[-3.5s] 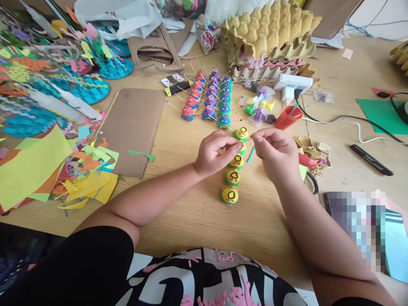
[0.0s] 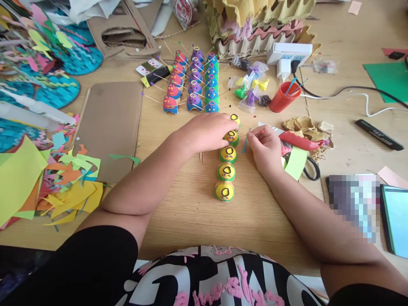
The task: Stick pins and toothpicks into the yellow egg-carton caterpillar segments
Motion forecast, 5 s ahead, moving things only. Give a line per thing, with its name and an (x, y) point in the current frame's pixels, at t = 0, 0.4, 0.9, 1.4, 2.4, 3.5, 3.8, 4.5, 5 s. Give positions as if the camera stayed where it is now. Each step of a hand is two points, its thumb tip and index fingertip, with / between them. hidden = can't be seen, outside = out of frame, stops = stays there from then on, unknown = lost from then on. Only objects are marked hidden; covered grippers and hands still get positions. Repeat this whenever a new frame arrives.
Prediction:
red-tipped toothpick: (254, 130) (252, 131) (249, 132) (248, 133) (244, 135) stops
left hand: (225, 141)/(234, 134) (226, 140)/(234, 134) (224, 142)/(231, 135) (225, 141)/(229, 136) (225, 142)/(230, 136) (225, 141)/(227, 139) stops
right hand: (245, 133)/(251, 138) (245, 135)/(251, 139) (244, 136)/(245, 139) (243, 137)/(245, 140) (240, 138)/(241, 141) (237, 140)/(241, 144) stops

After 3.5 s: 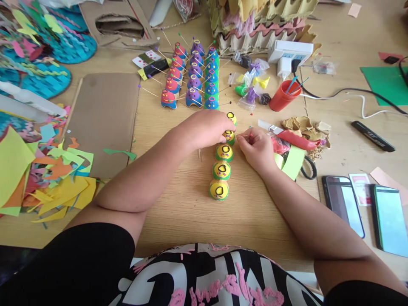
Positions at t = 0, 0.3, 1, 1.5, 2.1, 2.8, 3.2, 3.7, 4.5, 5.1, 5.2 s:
left hand: (224, 138)/(227, 136) (224, 138)/(227, 136) (224, 138)/(226, 136) (224, 138)/(226, 136) (224, 139)/(225, 137) (223, 139)/(226, 136) (224, 138)/(225, 136) (224, 139)/(225, 137) (222, 139)/(231, 133) (219, 136)/(230, 127) (217, 132)/(229, 121)
right hand: (237, 137)/(240, 141) (237, 137)/(240, 142) (237, 139)/(239, 141) (238, 139)/(239, 140) (238, 139)/(239, 136) (239, 134)/(235, 137) (241, 135)/(236, 137) (240, 136)/(235, 137) (238, 139)/(237, 130) (245, 138)/(246, 125) (249, 134)/(252, 124)

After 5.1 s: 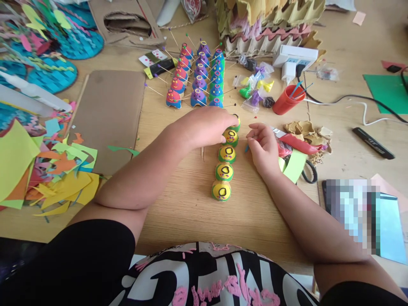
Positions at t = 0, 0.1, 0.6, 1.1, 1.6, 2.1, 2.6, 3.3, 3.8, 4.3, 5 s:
red-tipped toothpick: hidden hidden (202, 148) (202, 148) (202, 148) (203, 149) hidden hidden (207, 146) (231, 151) (230, 148)
left hand: (222, 137)/(233, 129) (221, 134)/(233, 123) (204, 116)/(204, 118) (195, 143)/(197, 143) (198, 142)/(202, 141) (201, 139)/(202, 137) (205, 149)/(203, 148) (204, 147)/(202, 148) (202, 147)/(200, 147) (226, 151)/(222, 154) (224, 151)/(221, 153)
right hand: (248, 140)/(250, 128) (252, 136)/(255, 126) (274, 132)/(274, 132) (261, 140)/(270, 131) (242, 157)/(240, 154) (246, 153)/(246, 156) (240, 141)/(243, 137) (251, 131)/(247, 145) (245, 141)/(247, 144) (244, 142)/(240, 149) (239, 147)/(229, 150)

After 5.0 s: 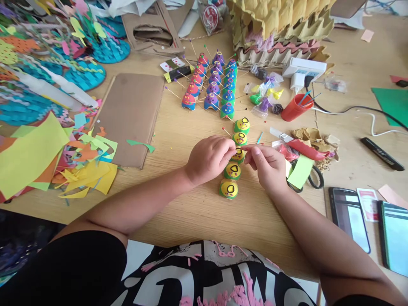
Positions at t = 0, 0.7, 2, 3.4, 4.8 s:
red-tipped toothpick: (242, 147) (244, 151) (243, 150) (243, 148) (256, 156)
left hand: (235, 150)/(232, 152) (237, 154)/(236, 154) (237, 153)/(236, 155) (236, 151)/(233, 156) (233, 161)/(241, 143)
right hand: (250, 147)/(239, 151) (248, 150)/(248, 152) (249, 147)/(248, 153) (250, 147)/(247, 149) (257, 151)/(262, 155)

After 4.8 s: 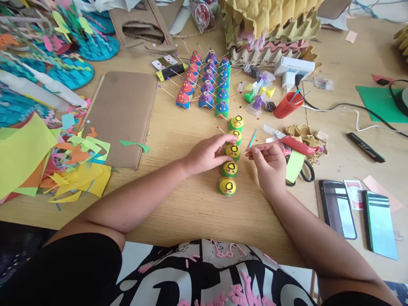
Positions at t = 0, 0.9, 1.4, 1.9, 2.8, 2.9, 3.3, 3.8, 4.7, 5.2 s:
right hand: (252, 147)/(256, 151) (246, 148)/(252, 151) (243, 150)/(250, 152) (242, 151)/(248, 153) (242, 152)/(247, 152) (242, 151)/(246, 152) (241, 151)/(246, 153) stops

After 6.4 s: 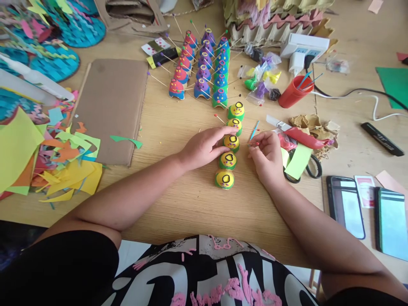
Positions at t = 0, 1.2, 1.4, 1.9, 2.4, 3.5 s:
plain wooden toothpick: hidden (198, 136) (198, 136) (212, 144) (237, 156) (225, 145)
left hand: (228, 149)/(238, 131) (201, 118)/(203, 115) (197, 124)/(195, 124) (195, 130)/(194, 135) (243, 147)/(235, 153) (220, 141)/(220, 138)
right hand: (249, 148)/(256, 141) (252, 158)/(257, 153) (249, 160)/(246, 162) (238, 171)/(235, 174) (234, 169)/(234, 163) (273, 137)/(276, 141)

